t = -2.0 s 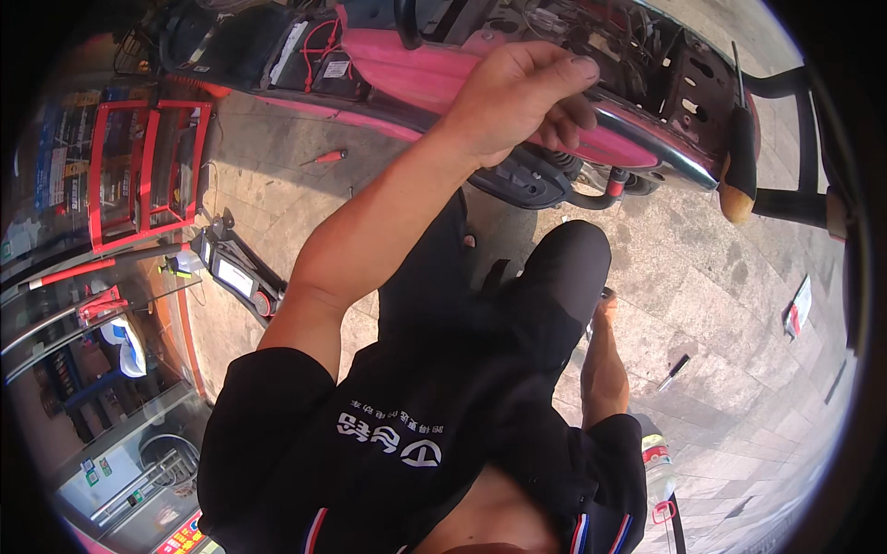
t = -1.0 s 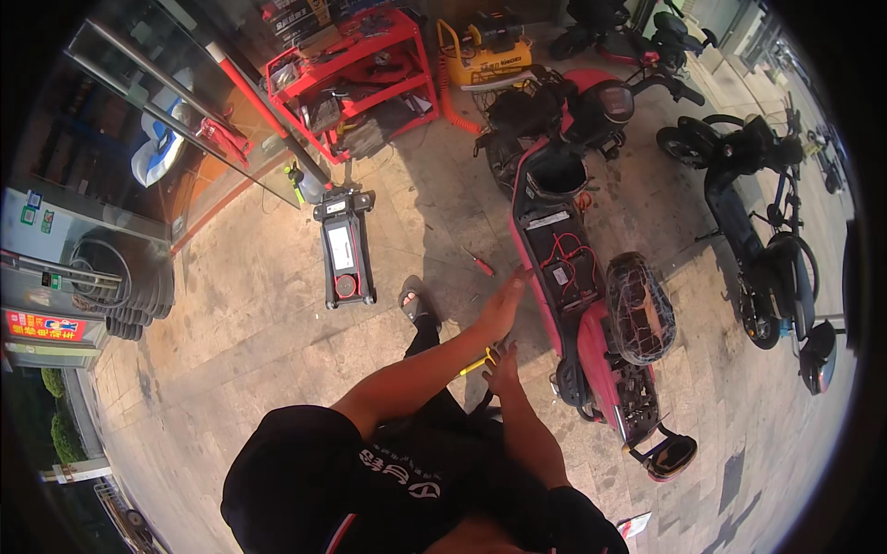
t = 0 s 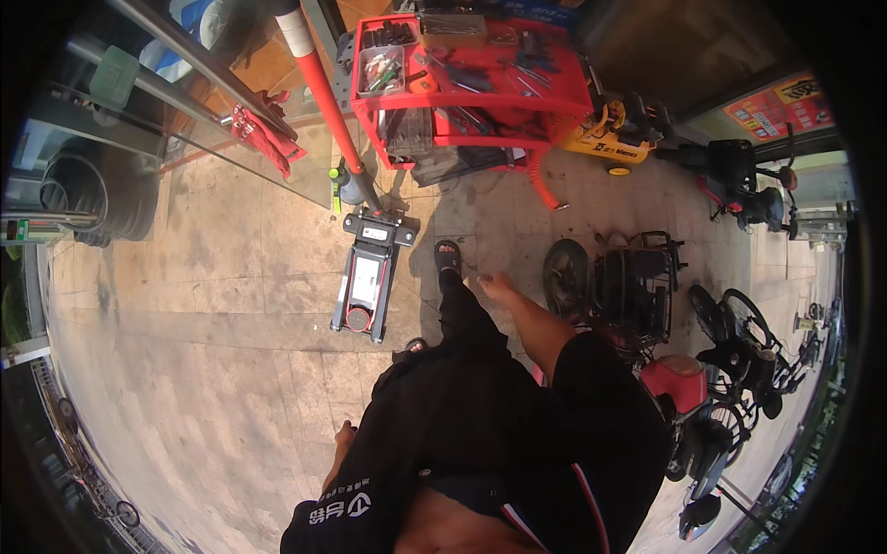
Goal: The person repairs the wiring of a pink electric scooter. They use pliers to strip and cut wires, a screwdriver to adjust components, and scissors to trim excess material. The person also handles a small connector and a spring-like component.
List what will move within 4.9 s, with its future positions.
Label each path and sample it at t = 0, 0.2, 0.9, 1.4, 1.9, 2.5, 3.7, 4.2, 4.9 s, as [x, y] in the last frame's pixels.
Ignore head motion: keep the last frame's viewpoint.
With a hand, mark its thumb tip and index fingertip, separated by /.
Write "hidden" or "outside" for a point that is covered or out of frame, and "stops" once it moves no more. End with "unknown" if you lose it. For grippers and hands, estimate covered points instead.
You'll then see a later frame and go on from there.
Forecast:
left hand: [346, 416]/[354, 424] [337, 395]/[348, 404] [349, 403]/[351, 408] [283, 365]/[284, 369] [347, 355]/[342, 355] [400, 377]/[391, 377] [500, 507]/[495, 506] [490, 525]/[488, 529] [598, 527]/[595, 523]
right hand: [478, 278]/[484, 281] [475, 229]/[482, 232] [443, 251]/[447, 252] [471, 366]/[475, 368] [456, 447]/[456, 444] [447, 503]/[442, 497] outside outside [668, 447]/[666, 442]

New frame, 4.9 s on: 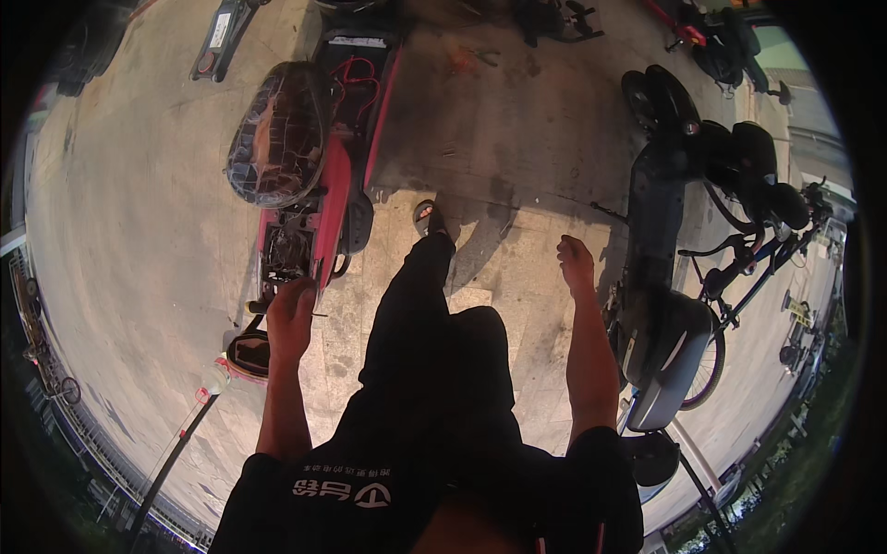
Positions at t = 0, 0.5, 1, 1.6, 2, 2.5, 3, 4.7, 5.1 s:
orange-handled scissors: [462, 61] [462, 61] [458, 70] [452, 96] [371, 202] [347, 254] [346, 248] [328, 277] [330, 272]
left hand: [309, 295]/[309, 283] [386, 225]/[385, 222] [397, 201]/[394, 205] [297, 293]/[287, 294] [288, 280]/[279, 282] [290, 281]/[285, 278] [284, 271]/[274, 272] [270, 285]/[263, 286] [280, 282]/[254, 281]
right hand: [562, 245]/[562, 239] [508, 138]/[509, 135] [472, 75]/[466, 67] [456, 96]/[450, 82] [400, 200]/[378, 186] [363, 233]/[349, 246] [356, 232]/[345, 247] [324, 265]/[328, 281] [326, 263]/[332, 276]

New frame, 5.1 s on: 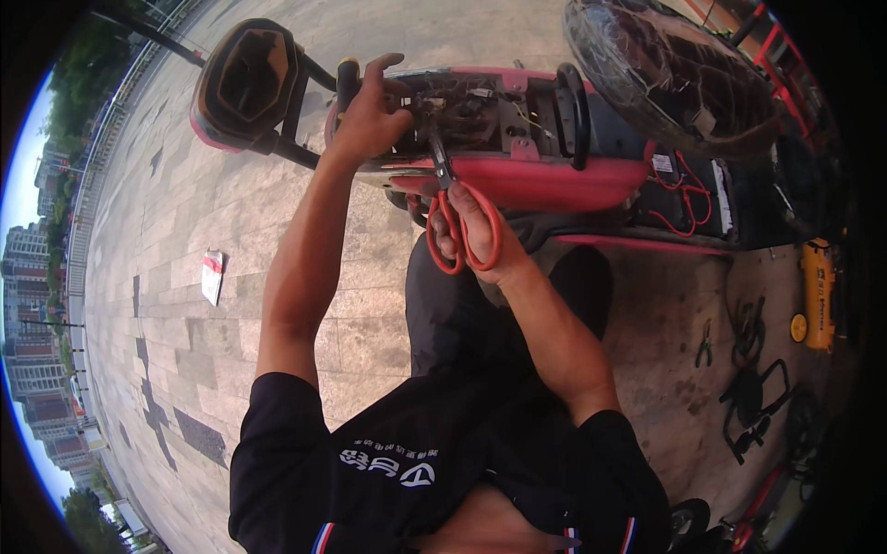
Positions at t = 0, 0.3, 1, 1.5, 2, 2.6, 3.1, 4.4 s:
orange-handled scissors: [449, 186] [445, 189] [417, 185] stops
small wire connector: [413, 104] [402, 106] [377, 110] [380, 104] [381, 104] [379, 108] [384, 118] [404, 127]
left hand: [403, 110]/[400, 68] [431, 117]/[443, 84] [365, 100]/[364, 102] [366, 96]/[366, 108] [368, 96]/[367, 109] [363, 104]/[365, 107] [361, 112]/[366, 106] [398, 142]/[395, 122]
right hand: [455, 183]/[428, 200] [449, 188]/[425, 210] [421, 180]/[400, 210] [408, 187]/[407, 218] [411, 185]/[409, 216] [426, 179]/[397, 200] [414, 184]/[403, 214] [427, 174]/[404, 200]

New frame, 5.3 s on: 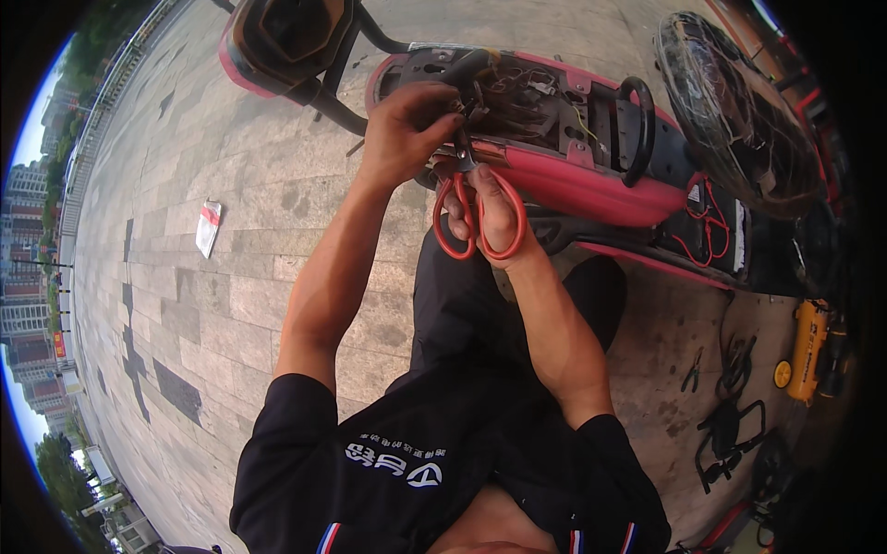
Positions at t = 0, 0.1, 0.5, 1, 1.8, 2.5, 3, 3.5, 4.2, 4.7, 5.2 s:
orange-handled scissors: [467, 169] [468, 170] [485, 195] [510, 224] hidden hidden hidden hidden hidden hidden hidden
small wire connector: [462, 107] [462, 108] [466, 106] [464, 109] [447, 95] [426, 81] [428, 82] [433, 71] [432, 70] [444, 79] [445, 78]
left hand: [454, 118]/[451, 94] [455, 119]/[452, 95] [461, 119]/[456, 97] [462, 121]/[455, 99] [432, 92]/[435, 77] [414, 73]/[416, 69] [415, 70]/[418, 69] [419, 63]/[420, 70] [413, 62]/[416, 73] [424, 64]/[428, 69] [431, 68]/[434, 74]
right hand: [484, 161]/[439, 173] [486, 162]/[438, 174] [501, 195]/[456, 198] [516, 241]/[488, 219] [574, 378]/[578, 380] [585, 232]/[578, 217] [452, 92]/[451, 80] [459, 90]/[451, 85] [464, 87]/[458, 85] [468, 84]/[466, 83] [467, 83]/[464, 81]

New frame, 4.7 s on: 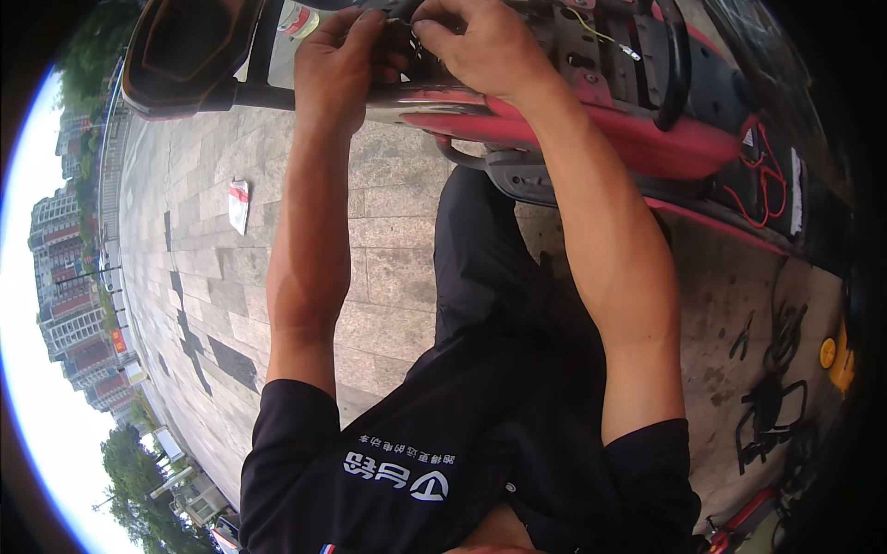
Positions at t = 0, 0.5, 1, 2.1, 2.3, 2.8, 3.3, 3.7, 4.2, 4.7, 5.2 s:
black and yellow screwdriver: [403, 8] [403, 8] outside outside stops
small wire connector: [396, 24] [397, 22] [413, 18] [388, 21] [391, 21] [374, 17] [399, 34] [421, 41] [422, 46] [427, 52] [426, 53]
left hand: [369, 14]/[379, 17] [374, 17]/[387, 21] [372, 20]/[352, 21] [380, 29]/[375, 16] [380, 32]/[378, 15] [352, 34]/[351, 15] [401, 52]/[390, 25] [429, 57]/[421, 27] [440, 62]/[431, 35] [436, 69]/[428, 39] [432, 70]/[427, 41]
right hand: [422, 23]/[423, 22] [422, 23]/[422, 20] [427, 27]/[428, 21] [404, 35]/[406, 26] [400, 38]/[401, 24] [387, 42]/[383, 32] [415, 36]/[413, 26] [453, 42]/[444, 7] [661, 306]/[660, 306] [601, 325]/[604, 330] [598, 326]/[605, 330]

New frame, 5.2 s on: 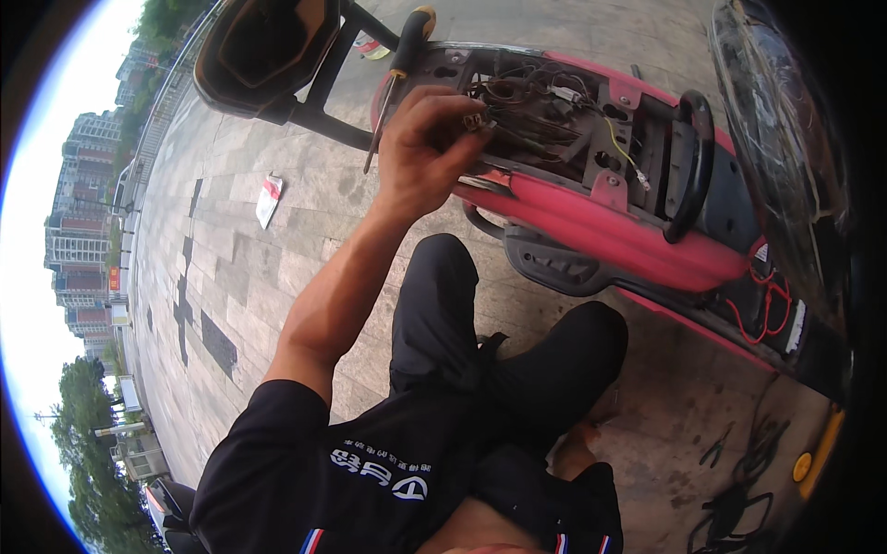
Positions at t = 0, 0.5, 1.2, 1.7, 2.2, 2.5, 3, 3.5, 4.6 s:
left hand: [475, 137]/[477, 109] [481, 133]/[474, 108] [486, 140]/[476, 112] [394, 297]/[408, 222] [234, 293]/[240, 298] [206, 179]/[211, 185] [283, 36]/[290, 43] outside unknown
right hand: [577, 410]/[582, 415] [576, 410]/[585, 416] [580, 411]/[593, 419] [633, 463]/[652, 461] [271, 244]/[303, 235] [207, 61]/[229, 53] outside outside unknown

